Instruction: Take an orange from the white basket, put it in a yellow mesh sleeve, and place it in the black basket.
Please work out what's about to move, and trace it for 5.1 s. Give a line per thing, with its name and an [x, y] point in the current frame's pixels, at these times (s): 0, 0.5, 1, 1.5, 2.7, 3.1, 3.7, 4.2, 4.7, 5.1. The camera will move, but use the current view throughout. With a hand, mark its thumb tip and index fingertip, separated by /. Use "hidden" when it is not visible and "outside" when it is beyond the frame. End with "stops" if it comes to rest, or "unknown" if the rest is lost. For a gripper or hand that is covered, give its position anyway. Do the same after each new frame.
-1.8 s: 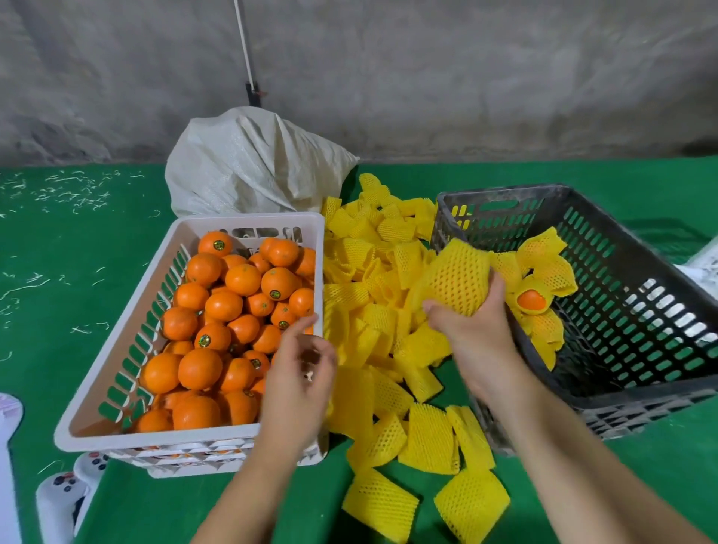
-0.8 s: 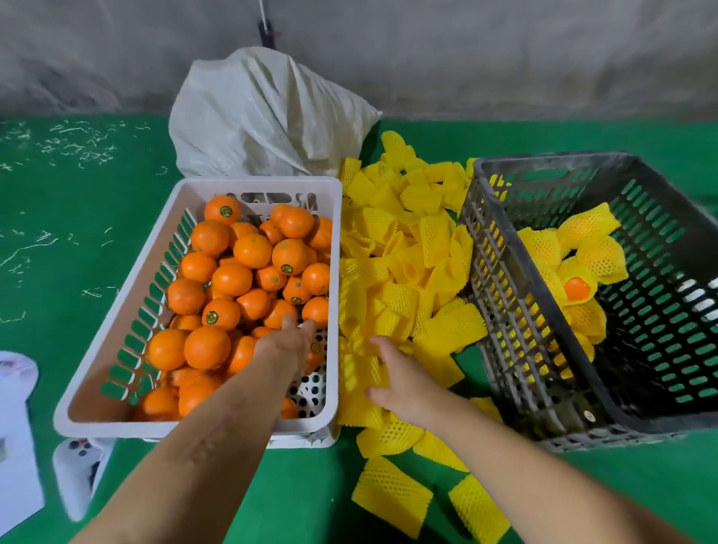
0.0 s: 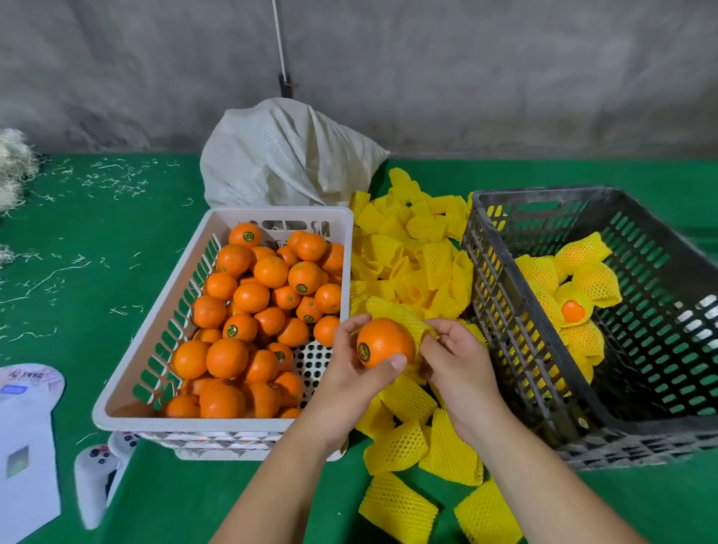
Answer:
orange with sticker: [385, 342] [416, 402] [371, 352] [369, 355] [491, 289] hidden hidden hidden hidden hidden
yellow mesh sleeve: [399, 317] [423, 331] [397, 328] [382, 334] [489, 284] [546, 277] hidden hidden hidden hidden
orange: [328, 331] [328, 331] [328, 331] [328, 331] [328, 331] [328, 331] [328, 331] [321, 344] [314, 294] [383, 338]
yellow mesh sleeve: hidden hidden hidden hidden hidden hidden hidden [385, 340] [387, 337] [398, 314]
left hand: [406, 359]/[379, 318] [417, 401]/[425, 372] [387, 339]/[358, 325] [391, 366]/[364, 336] [354, 349]/[326, 302] [327, 332]/[316, 299] [328, 384]/[335, 337] [309, 362]/[319, 322] [332, 299]/[301, 272] [386, 345]/[388, 316]
right hand: [420, 335]/[417, 323] [426, 346]/[432, 325] [406, 354]/[402, 343] [405, 363]/[387, 346] [468, 303]/[508, 267] [514, 296]/[554, 262] [376, 370]/[373, 351] [392, 345]/[389, 330] [390, 341]/[384, 332] [408, 329]/[411, 315]

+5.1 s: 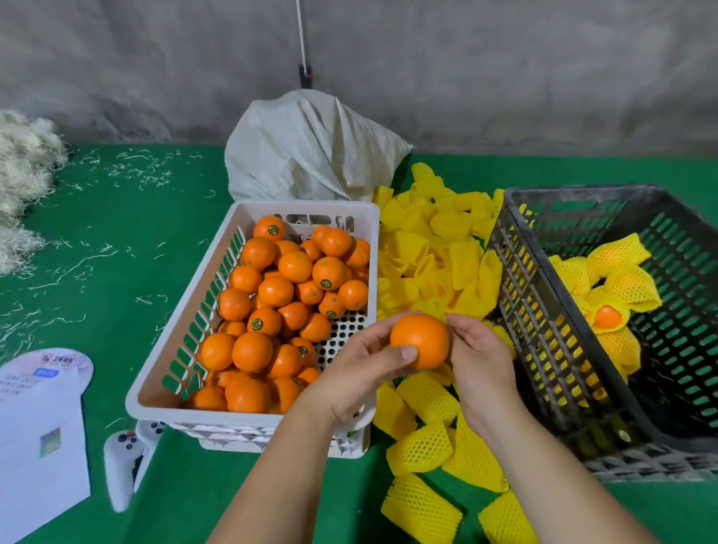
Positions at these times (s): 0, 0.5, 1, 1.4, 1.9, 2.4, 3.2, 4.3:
orange: [420, 340] [432, 352] [435, 369] [413, 348] [416, 342] [435, 349] [420, 339] [401, 340]
yellow mesh sleeve: [430, 314] [455, 308] [458, 322] [427, 309] [413, 307] [427, 322] [416, 320] [400, 333]
left hand: [422, 347]/[420, 316] [435, 357]/[424, 320] [449, 369]/[437, 330] [422, 367]/[407, 302] [434, 347]/[396, 316] [433, 363]/[392, 307] [424, 347]/[391, 304] [416, 357]/[377, 297]
right hand: [439, 330]/[444, 316] [458, 333]/[457, 324] [463, 346]/[449, 335] [441, 359]/[429, 334] [447, 345]/[435, 321] [461, 343]/[449, 307] [448, 344]/[434, 319] [423, 372]/[427, 328]

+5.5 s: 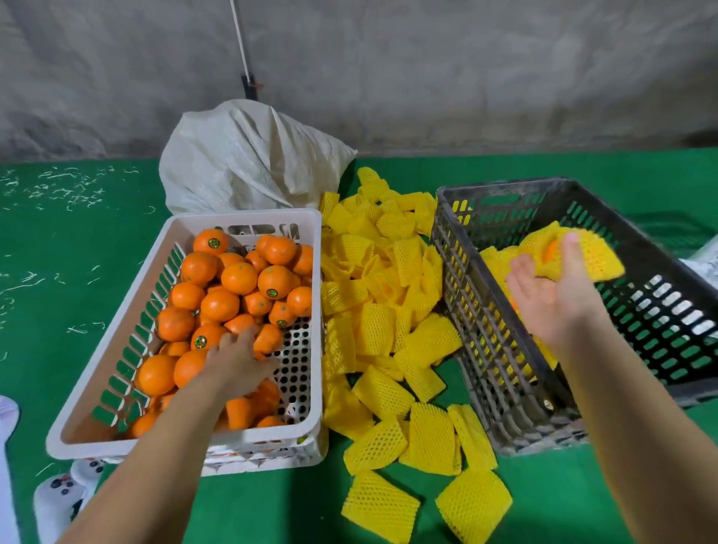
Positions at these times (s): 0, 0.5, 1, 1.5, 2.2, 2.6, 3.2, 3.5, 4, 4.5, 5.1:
orange: [564, 254] [598, 355] stops
yellow mesh sleeve: [578, 255] [600, 354] stops
orange: hidden [255, 362] [283, 329] [336, 315] [344, 336] [354, 337] [352, 340] [340, 323] [385, 332] hidden hidden
yellow mesh sleeve: hidden hidden [341, 355] [364, 285] [368, 297] [361, 307] [350, 325] [341, 324] [385, 330] hidden hidden
left hand: [276, 358]/[255, 327] [252, 380]/[253, 360] [278, 297]/[291, 306] [348, 317]/[327, 295] [351, 333]/[356, 318] [366, 359]/[344, 304] [362, 360]/[341, 309] [355, 353]/[327, 309] [376, 371]/[369, 319] [302, 330]/[297, 306] [306, 395]/[305, 371]
right hand: [568, 234]/[532, 262] [400, 340]/[396, 306] [343, 371]/[342, 348] [378, 303]/[374, 283] [379, 317]/[378, 309] [379, 336]/[375, 320] [378, 361]/[356, 327] [368, 370]/[360, 348] [357, 347]/[394, 293] [494, 264]/[549, 237] [407, 370]/[407, 316]

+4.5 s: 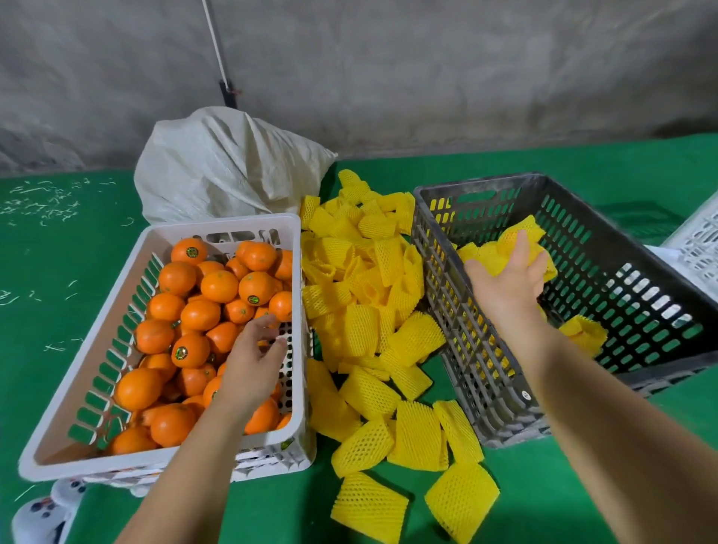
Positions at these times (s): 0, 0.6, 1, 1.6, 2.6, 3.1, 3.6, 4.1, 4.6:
orange with sticker: [260, 414] [262, 415] [280, 396] [326, 347] [321, 349] [315, 349] [316, 343] [337, 348] [323, 354]
yellow mesh sleeve: hidden hidden hidden [350, 313] [357, 315] [360, 306] [355, 299] [364, 303] [326, 309]
left hand: [283, 335]/[277, 311] [292, 401]/[291, 376] [275, 400]/[278, 388] [327, 324]/[343, 320] [339, 348]/[337, 316] [330, 342]/[321, 310] [344, 347]/[322, 309] [355, 364]/[328, 314] [339, 366]/[318, 313]
right hand: [469, 260]/[520, 232] [390, 370]/[388, 316] [398, 403]/[385, 381] [373, 311]/[368, 309] [363, 323]/[363, 317] [355, 326]/[352, 316] [356, 327]/[339, 312] [367, 330]/[349, 315] [354, 356]/[340, 314]

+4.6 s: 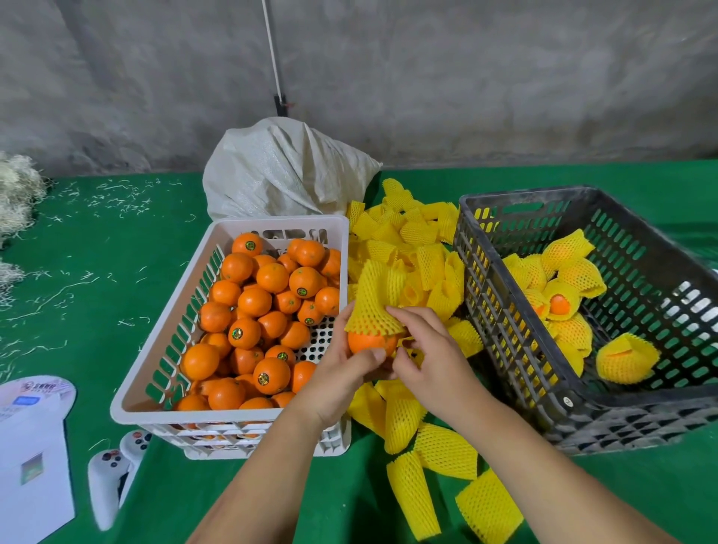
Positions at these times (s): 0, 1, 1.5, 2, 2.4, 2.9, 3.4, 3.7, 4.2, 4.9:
orange with sticker: [372, 338] [378, 323] [378, 322] [369, 318] [413, 322] [427, 309] [583, 315] [599, 384] stops
yellow mesh sleeve: [374, 301] [375, 309] [377, 314] [370, 312] [412, 317] [426, 306] [583, 312] [599, 383] stops
orange: [304, 377] [304, 377] [304, 377] [304, 377] [304, 377] [304, 377] [304, 377] [304, 377] [314, 353] [335, 304]
yellow mesh sleeve: [403, 417] [403, 417] [403, 417] [403, 417] [403, 417] [403, 417] [403, 417] [403, 417] [376, 399] [399, 301]
left hand: [386, 350]/[366, 304] [392, 338]/[376, 306] [394, 341]/[375, 299] [378, 331]/[361, 305] [389, 347]/[383, 310] [402, 357]/[398, 322] [329, 299]/[320, 282] [332, 355]/[327, 311] [311, 401]/[318, 363] [332, 297]/[340, 302]
right hand: [399, 345]/[388, 305] [408, 327]/[401, 304] [398, 347]/[402, 301] [394, 357]/[393, 345] [384, 327]/[428, 290] [405, 330]/[444, 281] [499, 287]/[558, 234] [460, 327]/[461, 278] [389, 397]/[391, 389] [422, 308]/[423, 291]

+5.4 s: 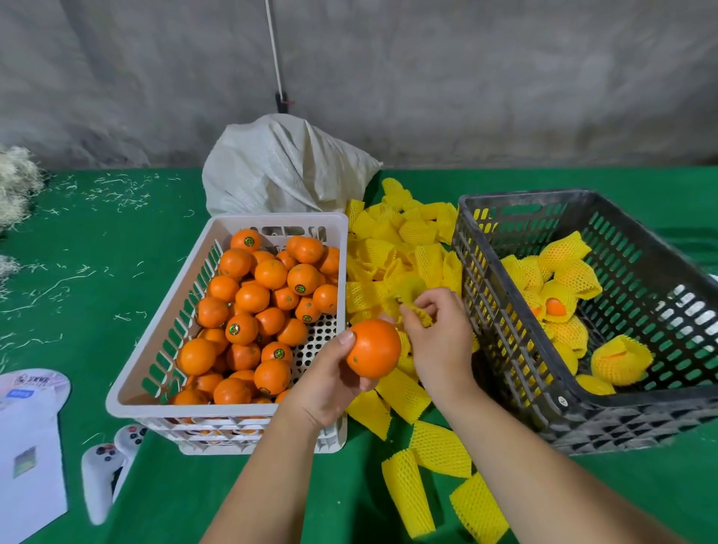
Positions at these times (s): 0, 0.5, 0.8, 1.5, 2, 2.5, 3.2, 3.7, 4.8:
orange: [372, 348] [366, 329] [379, 330] [377, 326] [373, 323] [368, 313] [374, 322] [377, 320] [571, 257]
yellow mesh sleeve: [404, 295] [381, 296] [388, 297] [378, 309] [372, 313] [369, 307] [373, 316] [376, 315] [570, 255]
left hand: [359, 329]/[385, 323] [370, 324]/[356, 306] [396, 346]/[372, 302] [390, 345]/[370, 305] [388, 339]/[368, 302] [375, 325]/[367, 313] [385, 342]/[356, 296] [388, 343]/[359, 304] [379, 335]/[348, 293]
right hand: [403, 306]/[415, 304] [400, 325]/[396, 315] [411, 321]/[404, 310] [414, 329]/[393, 304] [400, 333]/[394, 301] [399, 338]/[393, 324] [396, 342]/[393, 293] [391, 340]/[401, 287] [541, 275]/[611, 260]

